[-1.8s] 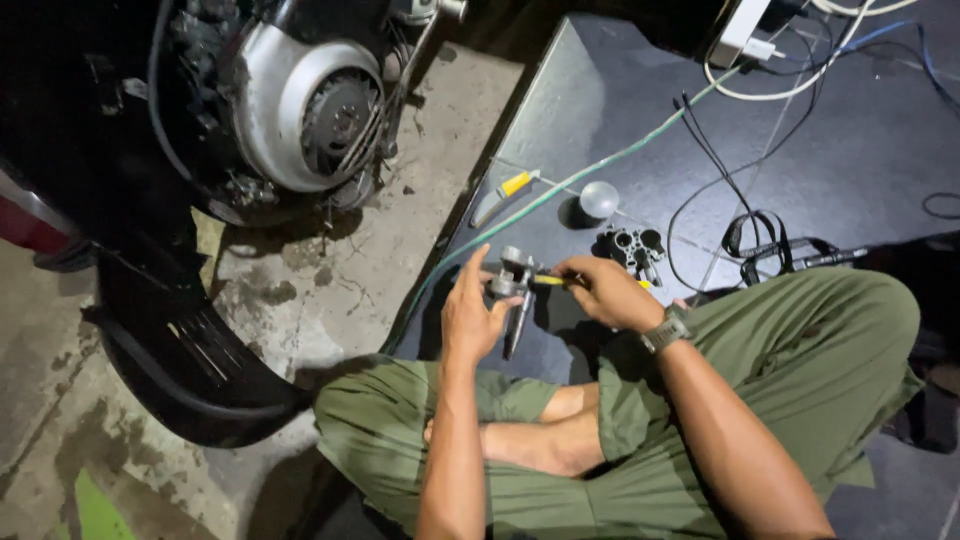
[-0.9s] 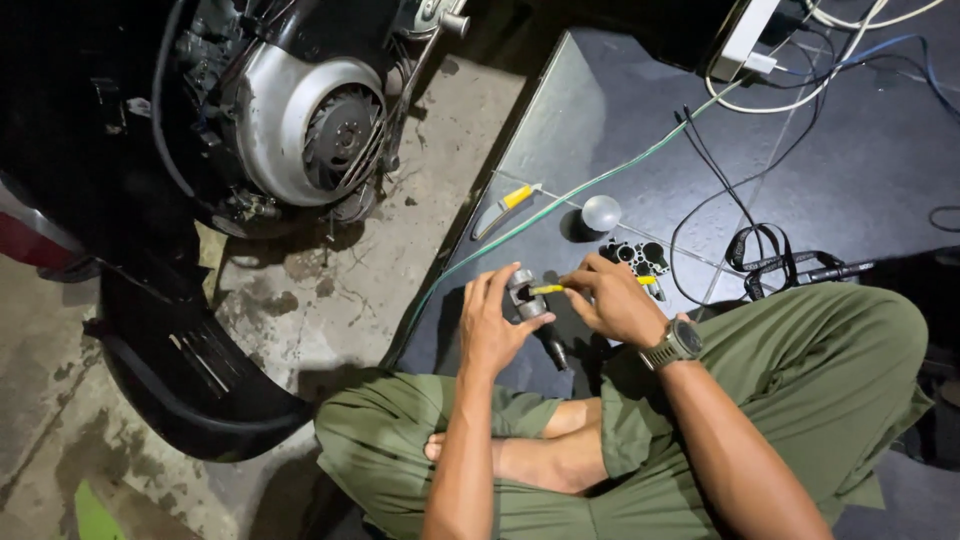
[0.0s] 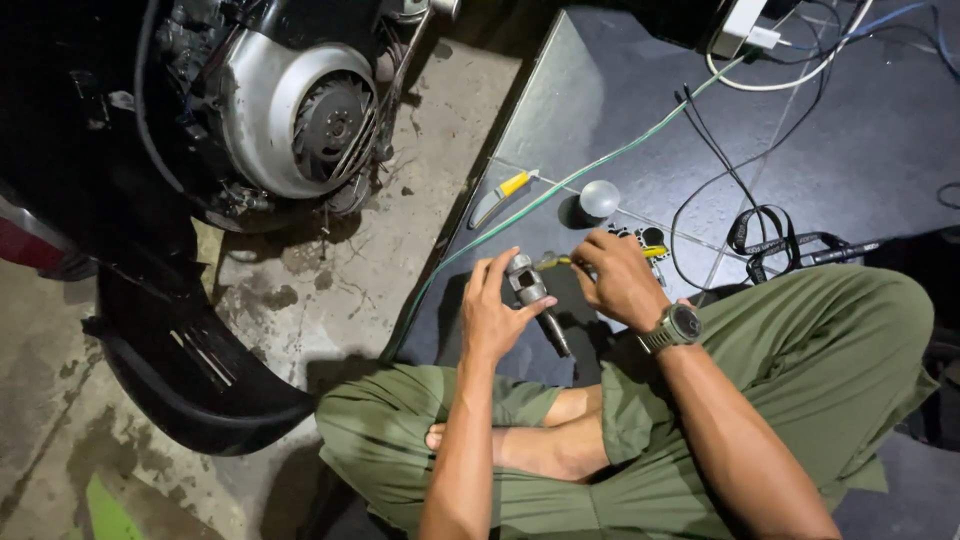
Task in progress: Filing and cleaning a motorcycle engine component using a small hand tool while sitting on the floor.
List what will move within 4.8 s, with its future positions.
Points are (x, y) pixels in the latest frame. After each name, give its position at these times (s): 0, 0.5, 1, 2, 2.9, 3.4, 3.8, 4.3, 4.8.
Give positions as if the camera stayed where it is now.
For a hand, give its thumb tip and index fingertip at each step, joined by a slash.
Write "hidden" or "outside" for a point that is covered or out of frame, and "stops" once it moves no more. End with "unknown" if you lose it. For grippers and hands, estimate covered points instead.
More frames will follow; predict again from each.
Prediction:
small yellow-handled wire brush: (588, 260) (596, 259) (585, 266) (588, 263) (577, 275) (581, 275) (583, 273) (577, 276) (572, 275)
right hand: (573, 269)/(580, 267) (586, 271)/(591, 266) (590, 276)/(588, 272) (591, 270)/(590, 263) (578, 284)/(583, 280) (575, 276)/(589, 276) (578, 276)/(593, 271) (604, 285)/(594, 282) (573, 281)/(573, 276)

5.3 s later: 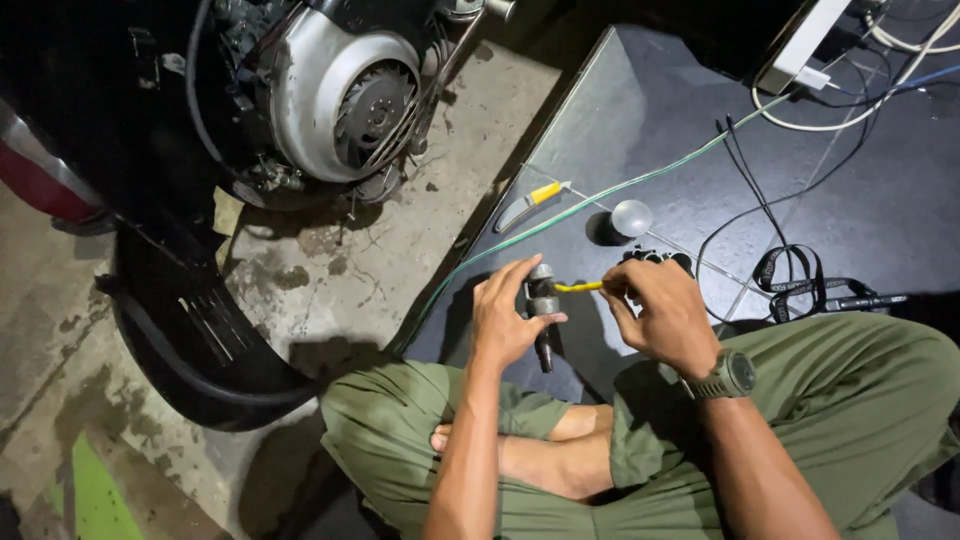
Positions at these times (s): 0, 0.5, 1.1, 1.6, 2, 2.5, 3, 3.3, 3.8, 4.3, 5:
small yellow-handled wire brush: (597, 285) (594, 285) (598, 282) (595, 286) (610, 280) (628, 269) (618, 285) (634, 280) (623, 280) (596, 288) (583, 294)
left hand: (572, 323)/(541, 257) (572, 321)/(540, 256) (572, 319)/(540, 252) (571, 320)/(541, 254) (572, 320)/(537, 253) (571, 327)/(541, 261) (574, 325)/(543, 266) (575, 323)/(538, 265) (558, 299)/(517, 264) (558, 301)/(518, 264) (546, 298)/(522, 262)
right hand: (609, 293)/(606, 286) (601, 297)/(599, 287) (604, 290)/(607, 282) (599, 295)/(595, 286) (618, 283)/(615, 278) (648, 270)/(652, 264) (629, 286)/(635, 281) (645, 282)/(656, 268) (641, 283)/(645, 274) (598, 295)/(598, 285) (572, 297)/(573, 288)

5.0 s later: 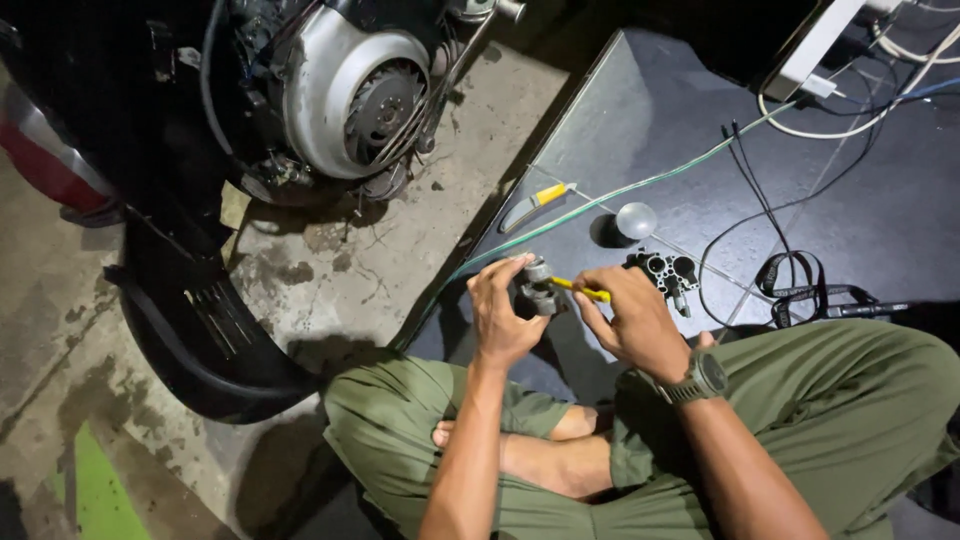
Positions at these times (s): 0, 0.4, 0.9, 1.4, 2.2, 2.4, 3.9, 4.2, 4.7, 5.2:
silver metal swing arm with axle shaft: (538, 289) (539, 290) (537, 283) (534, 286) (511, 275) (505, 276) (448, 189) (441, 222) (469, 277) (505, 307)
small yellow-handled wire brush: (586, 291) (588, 289) (584, 287) (579, 294) (611, 293) (605, 257) (499, 193) (491, 219) (515, 248) (545, 270)
left hand: (549, 295)/(526, 258) (546, 298)/(530, 256) (544, 299)/(530, 249) (537, 303)/(523, 250) (541, 282)/(507, 254) (547, 292)/(493, 256) (350, 274)/(371, 258) (433, 265)/(376, 227) (502, 312)/(458, 241) (533, 327)/(525, 290)
right hand: (576, 294)/(577, 285) (586, 292)/(582, 284) (588, 289)/(586, 285) (585, 293)/(575, 289) (636, 297)/(616, 289) (621, 272)/(606, 251) (477, 214)/(480, 202) (473, 250)/(476, 232) (507, 293)/(504, 273) (550, 314)/(540, 298)

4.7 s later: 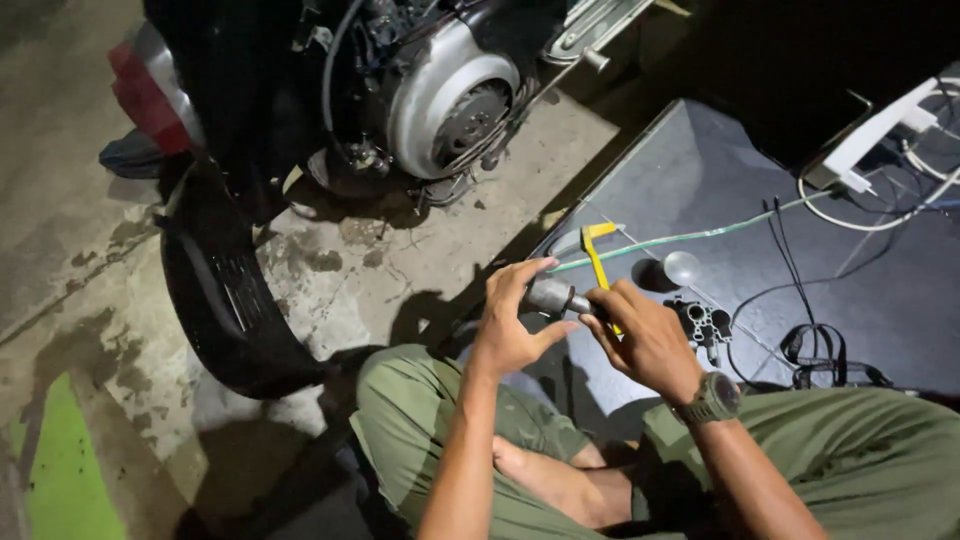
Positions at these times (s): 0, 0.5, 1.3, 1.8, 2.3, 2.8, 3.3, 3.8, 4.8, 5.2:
silver metal swing arm with axle shaft: (552, 297) (583, 332) (611, 338) (599, 325) (580, 309) (559, 304) (540, 301) (545, 296) (559, 305) (566, 299)
small yellow-handled wire brush: (602, 278) (628, 303) (659, 305) (684, 263) (681, 310) (637, 326) (597, 324) (590, 333) (622, 302) (610, 318)
left hand: (581, 336)/(551, 261) (607, 355)/(607, 318) (635, 360)/(634, 325) (625, 342)/(605, 310) (595, 321)/(581, 290) (577, 310)/(558, 286) (560, 299)/(535, 283) (560, 307)/(537, 280) (575, 313)/(556, 282) (579, 319)/(564, 279)
right hand: (586, 319)/(586, 299) (628, 346)/(618, 329) (657, 351)/(658, 340) (681, 310)/(672, 283) (674, 343)/(656, 316) (653, 342)/(639, 336) (609, 335)/(600, 329) (603, 347)/(597, 338) (638, 322)/(635, 313) (626, 333)/(617, 323)

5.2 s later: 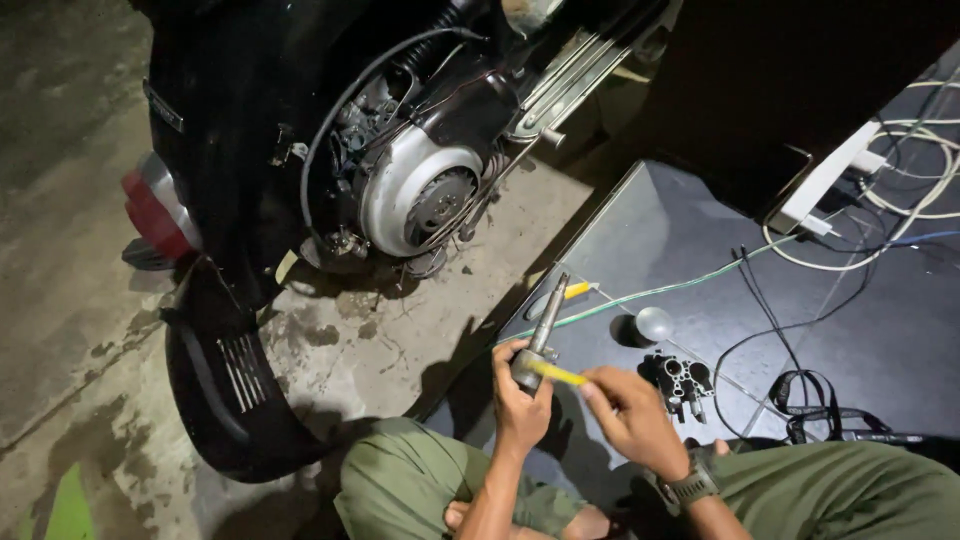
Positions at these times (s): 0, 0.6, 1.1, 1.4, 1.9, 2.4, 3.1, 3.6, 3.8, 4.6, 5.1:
silver metal swing arm with axle shaft: (531, 361) (535, 374) (544, 387) (558, 395) (576, 395) (591, 396) (546, 378) (555, 378) (554, 380) (547, 392) (553, 389)
small yellow-handled wire brush: (573, 378) (610, 366) (608, 385) (604, 399) (611, 403) (645, 406) (637, 371) (602, 385) (613, 383) (615, 378) (601, 388)
left hand: (546, 380)/(527, 344) (526, 372)/(519, 350) (507, 373)/(530, 358) (524, 381)/(543, 362) (570, 402)/(569, 378) (601, 428)/(575, 365) (576, 402)/(542, 362) (582, 406)/(557, 366) (582, 406)/(557, 364) (498, 362)/(517, 342) (514, 363)/(527, 338)
right hand: (588, 392)/(580, 382) (620, 383)/(610, 382) (583, 423)/(594, 370) (578, 437)/(592, 392) (593, 432)/(608, 412) (608, 436)/(610, 385) (643, 378)/(633, 379) (606, 392)/(592, 381) (616, 385)/(604, 381) (619, 384)/(603, 375) (584, 391)/(586, 384)

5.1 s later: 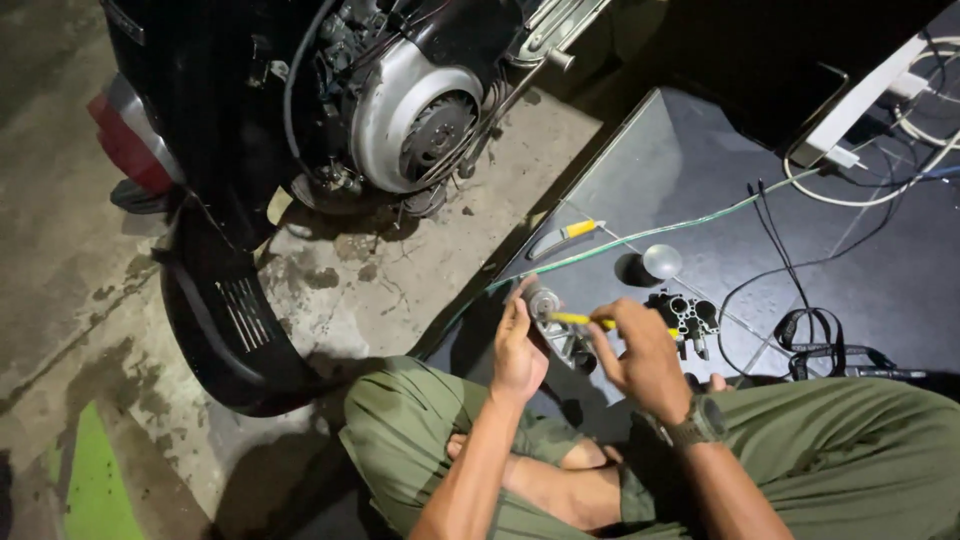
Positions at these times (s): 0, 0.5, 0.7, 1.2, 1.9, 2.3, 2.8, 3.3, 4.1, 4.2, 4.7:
small yellow-handled wire brush: (605, 322) (589, 328) (614, 315) (614, 313) (589, 312) (585, 321) (609, 309) (598, 329) (597, 331) (619, 319) (607, 328)
left hand: (517, 300)/(531, 276) (525, 306)/(532, 282) (524, 307)/(530, 283) (528, 309)/(536, 284) (539, 310)/(526, 281) (523, 310)/(520, 282) (504, 301)/(520, 278) (518, 303)/(531, 277) (521, 309)/(538, 283) stops
right hand: (588, 326)/(589, 319) (574, 333)/(575, 331) (595, 318)/(598, 314) (598, 316)/(602, 314) (580, 333)/(585, 312) (569, 348)/(579, 322) (607, 315)/(607, 307) (578, 328)/(584, 335) (571, 333)/(581, 341) (598, 317)/(605, 328) (587, 328)/(591, 335)

